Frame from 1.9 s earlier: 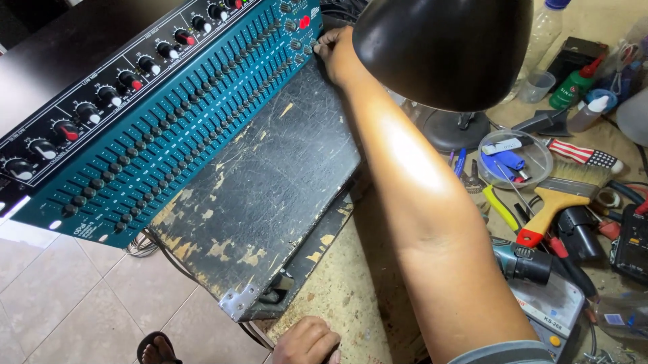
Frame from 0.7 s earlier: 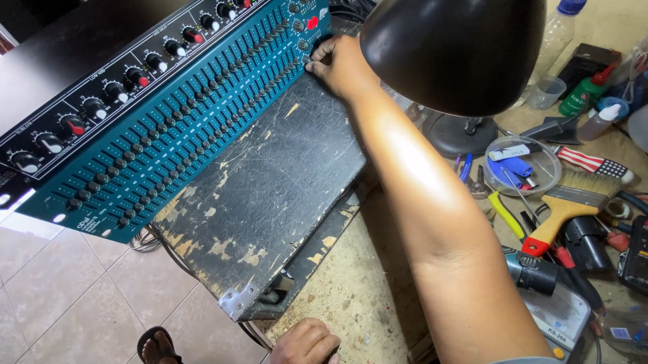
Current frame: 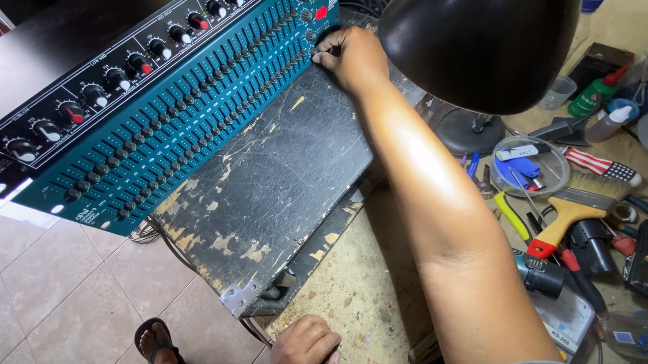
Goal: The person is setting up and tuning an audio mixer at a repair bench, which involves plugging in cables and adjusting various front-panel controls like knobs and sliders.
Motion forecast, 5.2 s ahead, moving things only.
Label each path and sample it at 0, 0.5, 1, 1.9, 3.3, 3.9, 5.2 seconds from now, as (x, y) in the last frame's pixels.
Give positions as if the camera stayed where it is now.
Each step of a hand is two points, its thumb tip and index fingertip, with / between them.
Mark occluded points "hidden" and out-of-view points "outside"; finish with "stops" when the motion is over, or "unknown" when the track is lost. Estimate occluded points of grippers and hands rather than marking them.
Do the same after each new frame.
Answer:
left hand: (343, 346)/(339, 341) (340, 345)/(339, 340) (333, 350)/(334, 341) (336, 355)/(337, 339) (336, 353)/(332, 343) (334, 355)/(332, 342) outside/(344, 347)
right hand: (314, 57)/(320, 57) (313, 57)/(318, 55) (434, 67)/(433, 67) (403, 139)/(410, 122) (403, 136)/(409, 122) (401, 139)/(409, 123) (402, 137)/(405, 131)

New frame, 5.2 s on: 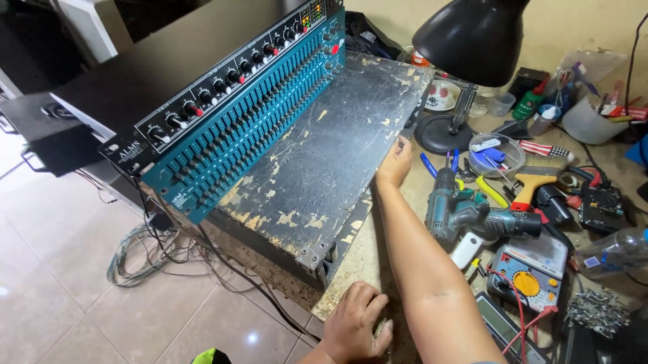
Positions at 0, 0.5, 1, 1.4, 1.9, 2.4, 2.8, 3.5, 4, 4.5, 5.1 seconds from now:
worn black amplifier case: (324, 157) (324, 157) (324, 157) (324, 157) (324, 157) (327, 157) (342, 163) (308, 161) (311, 156) stops
black and white power cables: (268, 298) (268, 298) (268, 298) (268, 298) (268, 298) (268, 298) (268, 298) (268, 298) (275, 267) (267, 305) (288, 292)
right hand: (397, 140)/(397, 137) (396, 137)/(397, 133) (446, 126)/(447, 130) (428, 121)/(427, 121) (375, 217)/(366, 220) (313, 278)/(343, 257) (314, 271)/(335, 263) (279, 280)/(291, 277) (333, 350)/(336, 318) outside (337, 321)/(339, 308)

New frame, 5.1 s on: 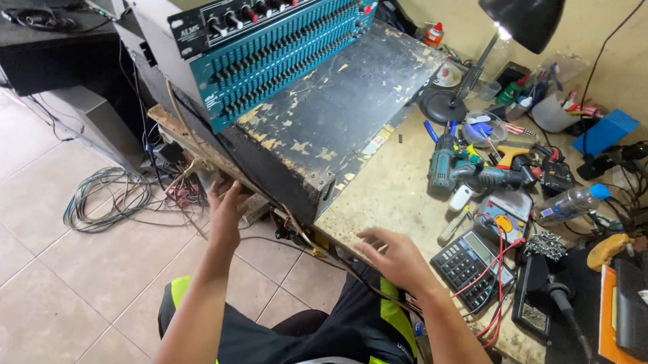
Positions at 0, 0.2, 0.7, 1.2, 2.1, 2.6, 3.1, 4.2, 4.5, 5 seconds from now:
left hand: (237, 184)/(222, 180) (224, 210)/(210, 210) (251, 168)/(242, 157) (350, 137)/(337, 106) (347, 136)/(333, 116) stops
right hand: (358, 245)/(356, 237) (392, 173)/(386, 176) (401, 141)/(406, 139) (409, 138)/(411, 143) (408, 140)/(413, 137) (411, 140)/(413, 138) (442, 71)/(448, 68) (355, 29)/(359, 26) (358, 29)/(361, 25) (385, 30)/(381, 23)

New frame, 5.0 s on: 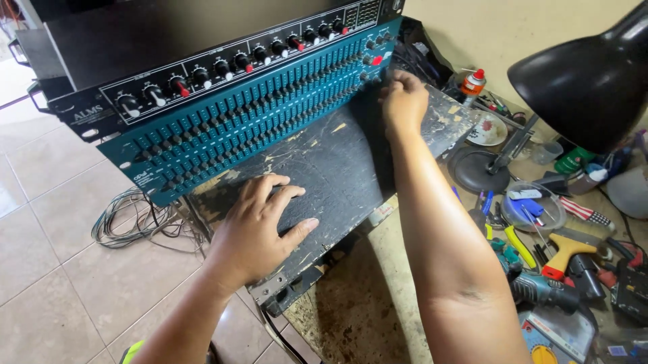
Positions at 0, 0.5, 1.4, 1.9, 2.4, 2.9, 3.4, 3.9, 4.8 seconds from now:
right hand: (396, 83)/(391, 75) (397, 81)/(391, 74) (398, 80)/(394, 73) (392, 86)/(388, 69) (388, 86)/(390, 67) (380, 90)/(381, 64) (380, 90)/(380, 63) (379, 90)/(380, 63) (385, 90)/(385, 73)

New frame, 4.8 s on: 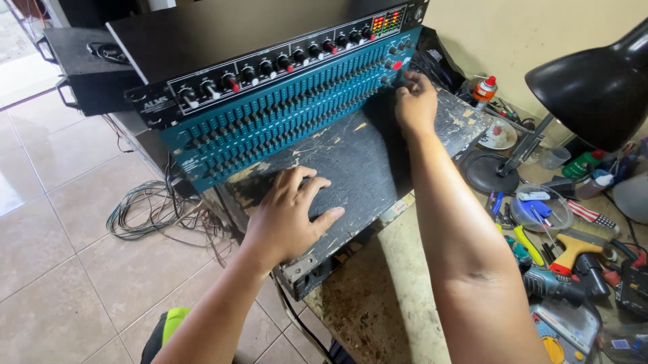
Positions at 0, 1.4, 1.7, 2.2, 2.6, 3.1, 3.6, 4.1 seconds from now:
left hand: (335, 212)/(325, 187) (331, 221)/(322, 196) (332, 222)/(323, 196) (329, 211)/(321, 191) (224, 94)/(220, 85) (226, 76)/(220, 80) (225, 78)/(227, 83) (225, 78)/(225, 82)
right hand: (402, 92)/(403, 76) (426, 178)/(431, 169) (424, 177)/(426, 172) (423, 178)/(423, 174) (426, 179)/(432, 168) (426, 179)/(428, 169) stops

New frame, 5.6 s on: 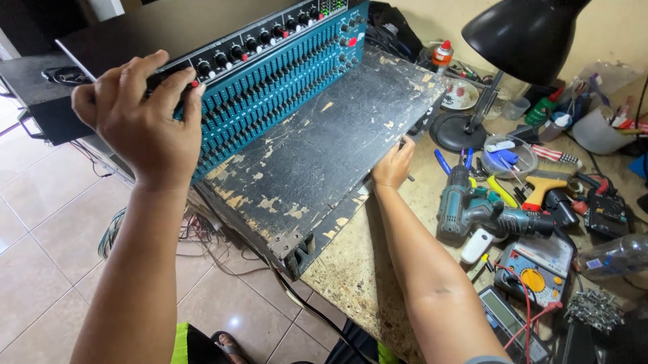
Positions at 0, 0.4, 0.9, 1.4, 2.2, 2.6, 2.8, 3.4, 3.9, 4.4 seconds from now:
left hand: (190, 74)/(189, 75) (192, 74)/(188, 71) (197, 74)/(185, 76) (204, 76)/(191, 78) (202, 76)/(191, 79) (197, 78)/(191, 80) (195, 76)/(190, 79) stops

